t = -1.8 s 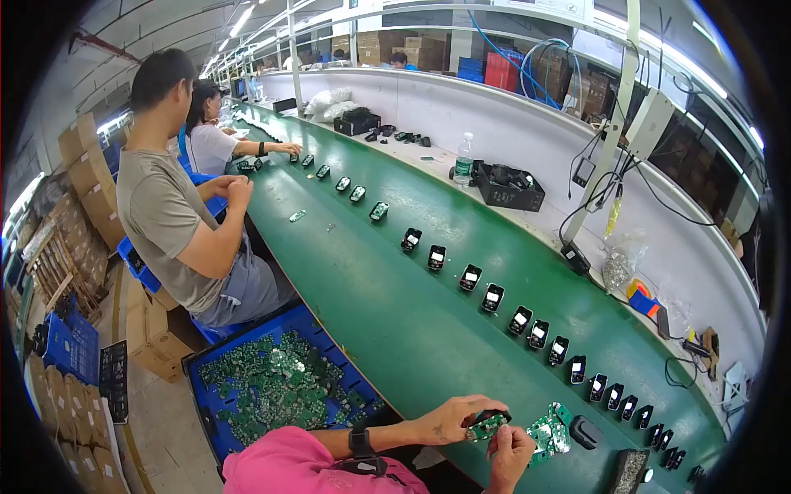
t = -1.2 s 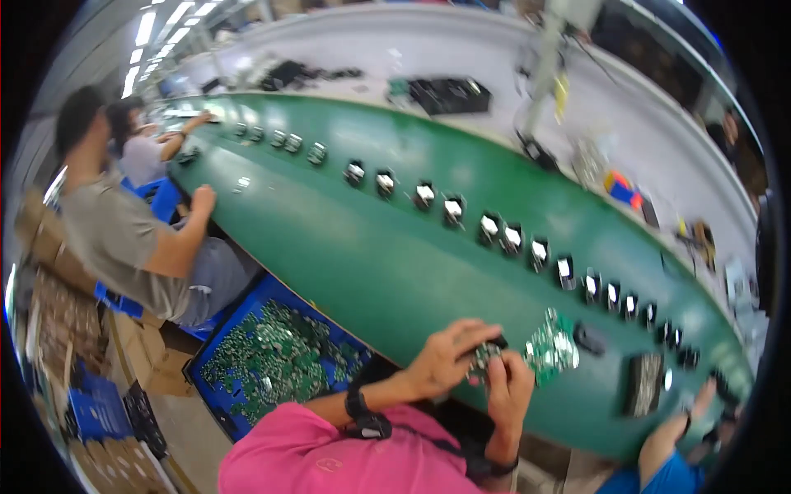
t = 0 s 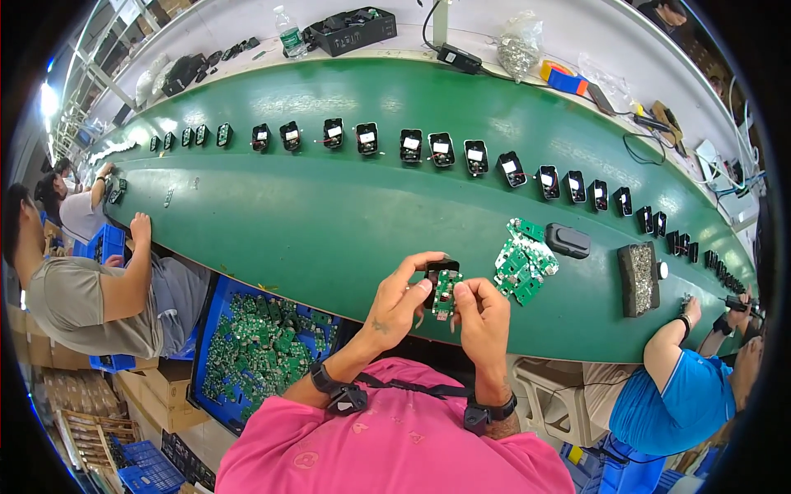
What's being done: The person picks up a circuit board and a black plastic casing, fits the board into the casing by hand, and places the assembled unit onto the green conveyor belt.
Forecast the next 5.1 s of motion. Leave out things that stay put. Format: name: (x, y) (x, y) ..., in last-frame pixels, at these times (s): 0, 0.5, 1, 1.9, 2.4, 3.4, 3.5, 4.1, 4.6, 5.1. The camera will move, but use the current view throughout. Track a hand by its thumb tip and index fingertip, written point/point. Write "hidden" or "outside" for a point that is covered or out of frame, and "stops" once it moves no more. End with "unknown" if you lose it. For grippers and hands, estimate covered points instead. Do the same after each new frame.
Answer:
black plastic casing: (441, 280) (448, 283) (446, 284) (442, 283) (438, 271) (245, 135) stops
green circuit board: (445, 293) (448, 294) (446, 289) (440, 283) (437, 272) (245, 133) stops
black plastic casing: (289, 136) (289, 136) (289, 136) (289, 136) (289, 136) (289, 136) (289, 136) (374, 223) (437, 265) (437, 265)
green circuit board: hidden hidden hidden hidden hidden hidden hidden (516, 297) (495, 318) (458, 300)
left hand: (425, 281)/(433, 254) (434, 293)/(447, 258) (432, 300)/(444, 263) (431, 279)/(439, 259) (427, 266)/(435, 247) (238, 131)/(235, 131) (266, 127)/(254, 113) (382, 247)/(374, 193) (444, 322)/(446, 284) (444, 289)/(444, 292)
right hand: (459, 285)/(455, 296) (462, 284)/(462, 297) (457, 282)/(463, 291) (450, 280)/(453, 255) (446, 266)/(451, 238) (420, 287)/(427, 278) (418, 285)/(426, 276) (507, 296)/(523, 305) (488, 315)/(500, 315) (468, 308)/(466, 311)

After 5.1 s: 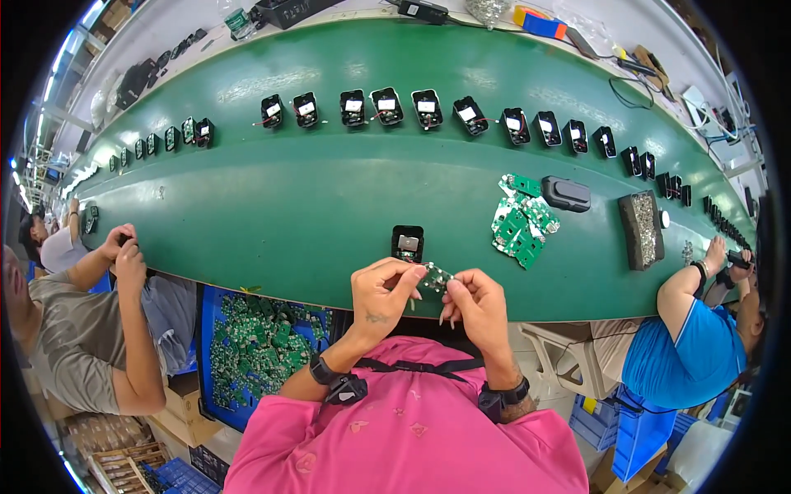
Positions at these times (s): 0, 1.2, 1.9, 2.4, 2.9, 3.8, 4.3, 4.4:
black plastic casing: (407, 245) (417, 248) (407, 264) (409, 259) (430, 261) (454, 274) (456, 281) (458, 281)
green circuit board: (436, 279) (412, 254) (406, 273) (406, 263) (425, 265) (445, 281) (448, 286) (449, 287)
black plastic casing: hidden (395, 155) (395, 155) (395, 155) (621, 278) (645, 284) hidden hidden
left hand: (418, 270)/(419, 273) (419, 252)/(417, 221) (523, 295)/(540, 296) (532, 274)/(561, 281) (440, 267)/(447, 238) (450, 286)/(451, 249) (454, 295)/(460, 254) (455, 296)/(463, 257)
right hand: (449, 285)/(448, 289) (433, 251)/(436, 257) (475, 319)/(477, 302) (580, 282)/(574, 292) (585, 269)/(599, 279) (468, 285)/(473, 273) (458, 277)/(462, 274) (458, 278)/(461, 276)

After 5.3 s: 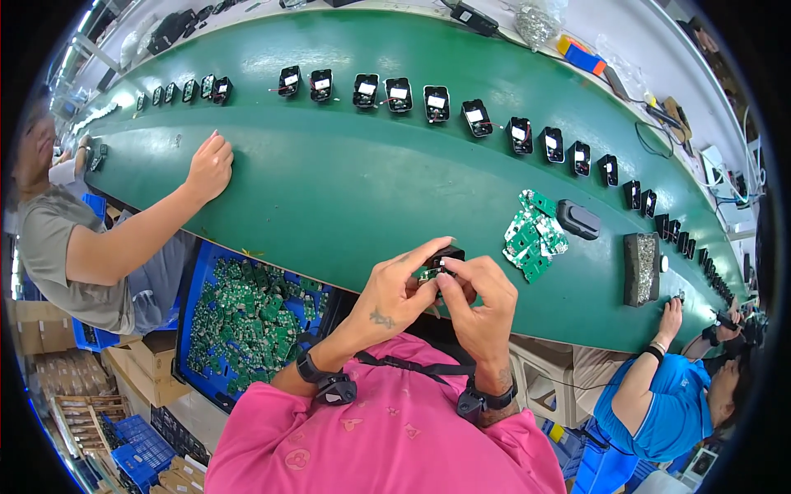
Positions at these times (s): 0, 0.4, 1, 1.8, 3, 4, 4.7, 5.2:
black plastic casing: (445, 264) (446, 255) (442, 247) (440, 245) (469, 260) (477, 265) (476, 260) (417, 219)
green circuit board: (439, 274) (447, 267) (446, 267) (444, 263) (467, 274) (477, 271) (476, 259) (416, 216)
left hand: (433, 281)/(446, 240) (440, 278)/(444, 230) (436, 277)/(444, 222) (433, 277)/(450, 228) (461, 288)/(480, 238) (463, 275)/(479, 235) (456, 255)/(464, 229) (407, 219)/(410, 193)
right hand: (445, 276)/(447, 263) (449, 281)/(454, 280) (458, 279)/(461, 279) (453, 275)/(457, 274) (480, 277)/(477, 284) (481, 261)/(486, 269) (477, 252)/(478, 230) (428, 210)/(425, 191)

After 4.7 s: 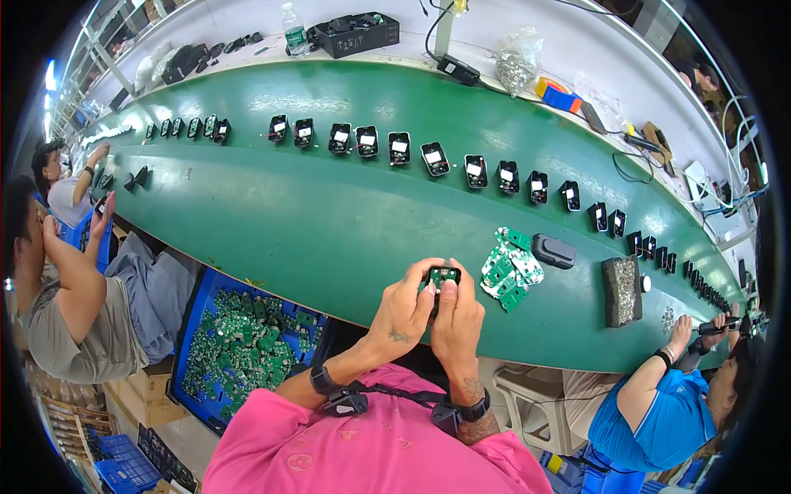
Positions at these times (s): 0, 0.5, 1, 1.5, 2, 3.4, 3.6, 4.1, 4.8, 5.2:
black plastic casing: (444, 287) (392, 253) (311, 201) (248, 131) (252, 126) stops
green circuit board: (444, 285) (391, 250) (308, 198) (247, 129) (252, 124) stops
black plastic casing: (278, 128) (278, 128) (278, 128) (278, 128) (269, 134) (432, 268) (432, 268) (432, 268) (442, 274) (442, 265)
green circuit board: hidden hidden hidden hidden hidden (409, 287) (411, 286) (434, 278) (436, 285) (445, 281)
left hand: (430, 286)/(437, 263) (388, 256)/(391, 234) (316, 203)/(323, 202) (240, 132)/(239, 123) (271, 147)/(267, 119) (363, 283)/(372, 278) (358, 282)/(366, 278) (416, 291)/(421, 252) (432, 293)/(437, 251) (436, 293)/(438, 247)
right hand: (449, 282)/(450, 264) (405, 248)/(404, 232) (376, 274)/(379, 262) (377, 280)/(381, 276) (376, 276)/(379, 272) (417, 291)/(423, 303) (419, 288)/(425, 300) (450, 279)/(453, 288) (438, 283)/(443, 280) (454, 292)/(457, 292)

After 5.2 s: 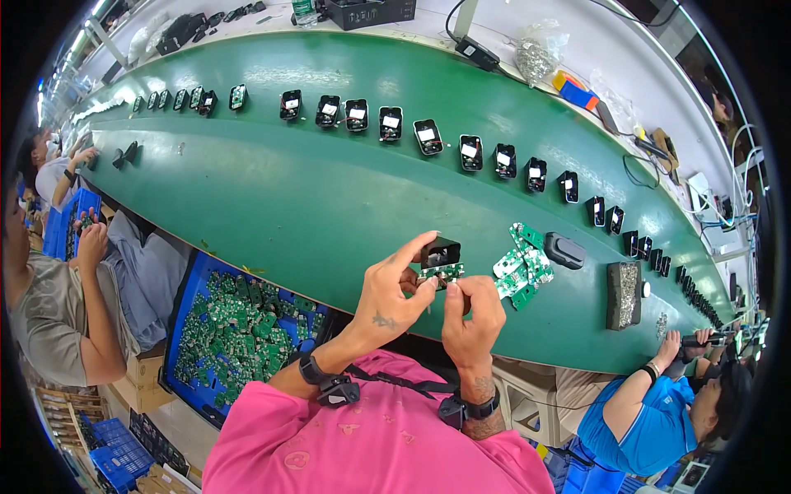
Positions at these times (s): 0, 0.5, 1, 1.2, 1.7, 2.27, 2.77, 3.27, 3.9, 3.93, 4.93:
black plastic casing: (440, 257) (450, 260) (458, 267) (459, 271) (446, 280) (453, 285) (468, 288) (467, 288) (462, 290) (462, 291) (432, 264)
green circuit board: (441, 273) (450, 279) (454, 287) (453, 293) (458, 299) (461, 298) (462, 307) (466, 298) (462, 294) (462, 295) (432, 263)
left hand: (431, 285)/(435, 235) (435, 291)/(445, 236) (434, 292)/(459, 244) (433, 296)/(462, 254) (433, 305)/(430, 255) (443, 310)/(449, 258) (440, 298)/(466, 261) (442, 301)/(461, 268) (449, 289)/(455, 262) (448, 288)/(455, 263) (418, 256)/(420, 235)
right hand: (451, 286)/(454, 286) (455, 291)/(458, 290) (459, 299)/(459, 297) (458, 300)/(459, 298) (448, 295)/(454, 293) (462, 305)/(461, 311) (466, 296)/(469, 308) (469, 285)/(468, 296) (464, 284)/(471, 286) (464, 284)/(469, 285) (438, 254)/(439, 233)

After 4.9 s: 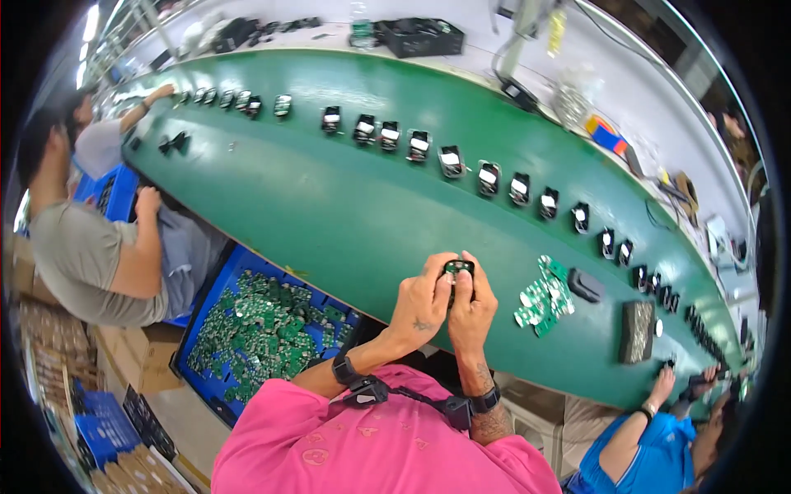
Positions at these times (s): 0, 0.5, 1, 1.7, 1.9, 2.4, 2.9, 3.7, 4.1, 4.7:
black plastic casing: (457, 277) (301, 117) (315, 111) stops
green circuit board: (457, 274) (301, 115) (316, 108) stops
black plastic casing: (331, 120) (331, 120) (331, 120) (475, 308) (481, 307) (481, 307) (481, 307) (488, 310) (493, 306) (499, 311)
green circuit board: hidden hidden hidden (530, 317) (537, 329) (478, 302) (469, 310) (469, 309) (478, 310) (485, 317)
left hand: (444, 272)/(447, 253) (299, 116)/(298, 114) (327, 130)/(332, 97) (461, 326)/(477, 275) (461, 327)/(457, 275) (462, 304)/(463, 295) (463, 312)/(465, 308) (474, 317)/(485, 290) (478, 320)/(489, 286) (481, 325)/(490, 291)
right hand: (462, 272)/(464, 253) (422, 289)/(428, 279) (426, 293)/(432, 285) (518, 319)/(526, 335) (531, 331)/(531, 341) (495, 309)/(491, 303) (484, 313)/(481, 306) (491, 310)/(499, 300) (487, 316)/(491, 312) (493, 321)/(497, 319)

